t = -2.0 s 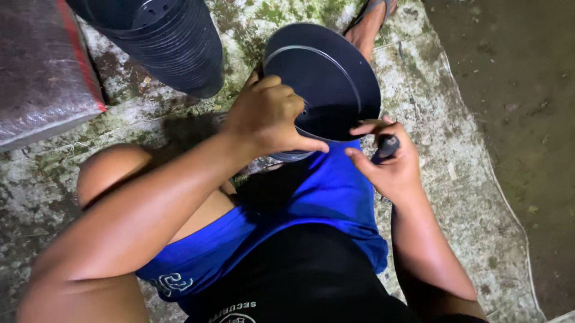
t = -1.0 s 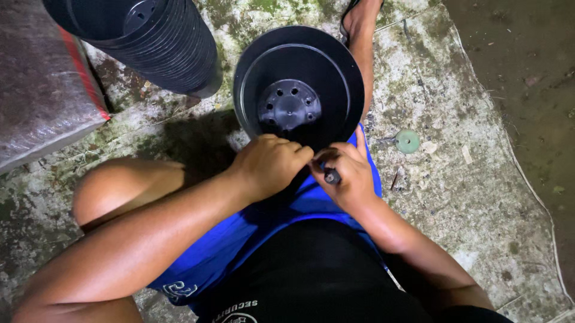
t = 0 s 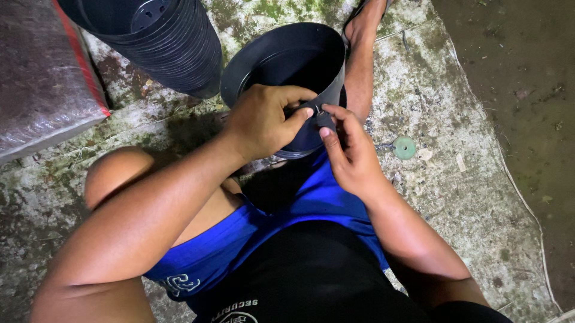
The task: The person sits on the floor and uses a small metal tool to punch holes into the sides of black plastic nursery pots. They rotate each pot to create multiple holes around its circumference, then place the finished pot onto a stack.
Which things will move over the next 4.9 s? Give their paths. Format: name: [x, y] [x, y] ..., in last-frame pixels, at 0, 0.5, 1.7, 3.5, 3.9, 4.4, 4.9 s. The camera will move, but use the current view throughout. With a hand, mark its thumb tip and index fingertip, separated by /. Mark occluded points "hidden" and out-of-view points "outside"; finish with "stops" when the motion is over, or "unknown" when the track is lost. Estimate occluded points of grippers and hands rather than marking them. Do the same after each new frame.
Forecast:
black plastic nursery pot: [287, 76] [287, 77] [272, 61] hidden [122, 16] stops
black plastic nursery pot: hidden hidden hidden [297, 103] [297, 103] [296, 102] [296, 88]
wooden-handled metal punch tool: [326, 124] [325, 125] [337, 144] [348, 143] [348, 136] [367, 130] [374, 133]
left hand: [310, 113]/[316, 96] [310, 115]/[313, 100] [321, 142]/[328, 116] unknown
right hand: [324, 131]/[326, 110] [322, 133]/[325, 111] [332, 148]/[335, 130] [342, 153]/[349, 133] [345, 140]/[349, 123] [366, 131]/[373, 116] [373, 133]/[380, 118]

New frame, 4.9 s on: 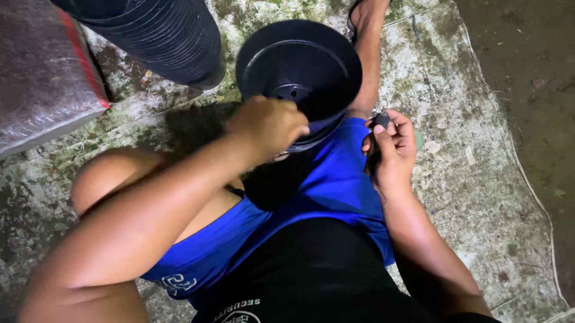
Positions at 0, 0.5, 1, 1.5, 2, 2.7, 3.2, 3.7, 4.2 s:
black plastic nursery pot: [298, 79] [294, 76] [290, 75] [291, 74] [288, 70] [259, 49] [259, 55] [261, 48] [264, 47]
wooden-handled metal punch tool: [379, 126] [333, 117] [330, 112] [329, 115] [332, 117] [338, 137] [341, 157] [339, 154] [340, 152]
left hand: [306, 134]/[301, 128] [310, 100]/[320, 80] [312, 101]/[324, 84] [316, 103]/[305, 98] [318, 107]/[301, 111] [313, 135]/[310, 121] [311, 138]/[304, 127] [312, 134]/[304, 124] [319, 135]/[307, 124]
right hand: [378, 126]/[386, 111] [333, 128]/[337, 102] [328, 121]/[329, 98] [327, 123]/[329, 102] [326, 125]/[331, 105] [337, 143]/[339, 129] [341, 134]/[328, 124] [339, 132]/[330, 119] [346, 127]/[330, 130]

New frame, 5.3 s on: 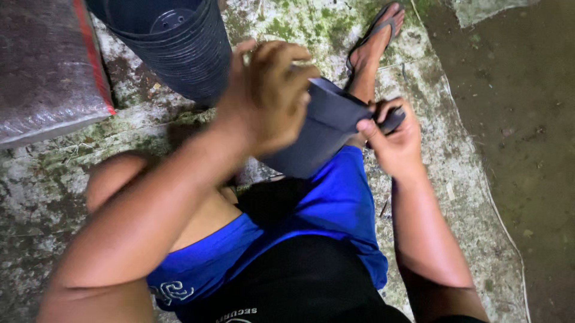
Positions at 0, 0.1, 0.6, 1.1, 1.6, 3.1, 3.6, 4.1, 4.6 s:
black plastic nursery pot: [314, 126] [300, 101] [298, 105] [312, 99] [320, 102] [294, 105] [297, 108] [302, 105] [301, 106]
wooden-handled metal punch tool: [391, 121] [384, 131] [391, 141] [380, 150] [371, 149] [399, 170] [426, 212] [448, 204] [341, 150]
left hand: [313, 102]/[320, 79] [342, 137]/[351, 107] [367, 165]/[379, 130] [354, 146]/[342, 131] [330, 156]/[304, 105] [317, 132]/[317, 120] [328, 123]/[333, 107] [327, 116]/[334, 106] [314, 123]/[326, 110]
right hand: [362, 123]/[380, 119] [357, 128]/[373, 128] [362, 143]/[373, 139] [357, 150]/[367, 150] [348, 152]/[361, 142] [384, 149]/[393, 157] [419, 188]/[423, 196] [445, 196]/[450, 179] [332, 154]/[337, 140]

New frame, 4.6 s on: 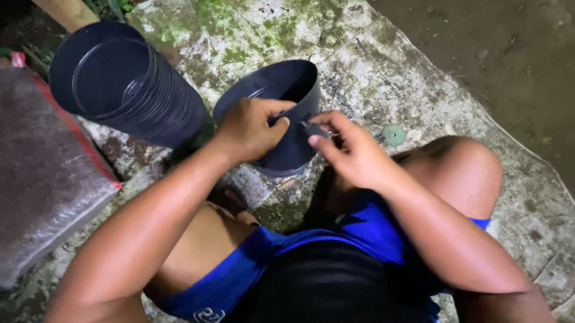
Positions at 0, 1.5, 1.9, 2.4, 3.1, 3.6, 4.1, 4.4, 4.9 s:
black plastic nursery pot: [271, 112] [256, 107] [256, 110] [255, 113] [268, 110] [293, 131] [291, 130] [291, 131] [289, 119]
wooden-handled metal punch tool: [322, 135] [328, 167] [316, 158] [330, 178] [335, 169] [367, 94] [357, 94] [356, 97] [348, 100]
left hand: [288, 121]/[295, 106] [295, 160]/[302, 134] [298, 165]/[304, 139] [297, 167]/[303, 142] [293, 144]/[294, 138] [267, 120]/[269, 117] [277, 115]/[281, 105] [277, 117]/[281, 112] [280, 107]/[277, 105]
right hand: [315, 142]/[315, 128] [312, 157]/[308, 156] [312, 160]/[309, 155] [313, 161]/[307, 159] [325, 145]/[313, 147] [353, 118]/[344, 95] [346, 106]/[343, 104] [344, 108]/[341, 104] [353, 91]/[350, 70]

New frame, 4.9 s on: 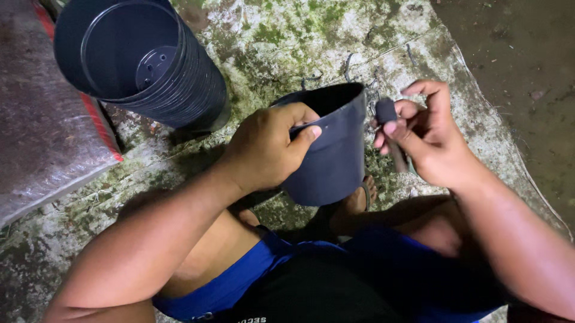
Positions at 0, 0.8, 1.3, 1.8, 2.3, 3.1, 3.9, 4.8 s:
black plastic nursery pot: [323, 145] [323, 143] [317, 141] [318, 140] [294, 121] [286, 115] [326, 129] [299, 121]
wooden-handled metal punch tool: [392, 133] [404, 116] [402, 117] [405, 119] [378, 181] [366, 168] [415, 147] [408, 137]
left hand: [317, 130]/[314, 125] [317, 151]/[331, 146] [322, 153]/[338, 140] [325, 152]/[339, 149] [322, 149]/[326, 126] [317, 143]/[321, 117] [316, 130]/[323, 112] [348, 174]/[348, 115]
right hand: [400, 126]/[404, 101] [360, 125]/[355, 121] [359, 126]/[353, 122] [361, 129]/[356, 122] [339, 155]/[342, 141] [326, 148]/[335, 134] [376, 127]/[391, 111] [359, 138]/[365, 119]

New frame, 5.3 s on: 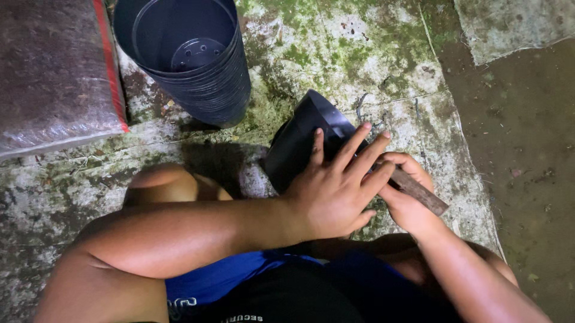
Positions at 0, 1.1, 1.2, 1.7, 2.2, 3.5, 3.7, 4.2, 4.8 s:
black plastic nursery pot: [310, 142] [326, 156] [327, 157] [325, 160] [327, 151] [334, 153] [328, 152] stops
wooden-handled metal punch tool: [413, 188] [381, 198] [379, 198] [376, 196] [354, 238] [414, 174] [408, 175] stops
left hand: [370, 220]/[387, 163] [328, 171]/[319, 126] [325, 173]/[318, 125] [325, 173]/[324, 131] [320, 217]/[309, 207] [342, 169]/[345, 152] [340, 168]/[343, 151] [342, 171]/[345, 157] [342, 170]/[347, 159]
right hand: [375, 181]/[382, 162] [347, 191]/[357, 170] [345, 191]/[356, 170] [340, 183]/[353, 166] [329, 220]/[338, 204] [372, 160]/[375, 163] [366, 161]/[370, 164] stops

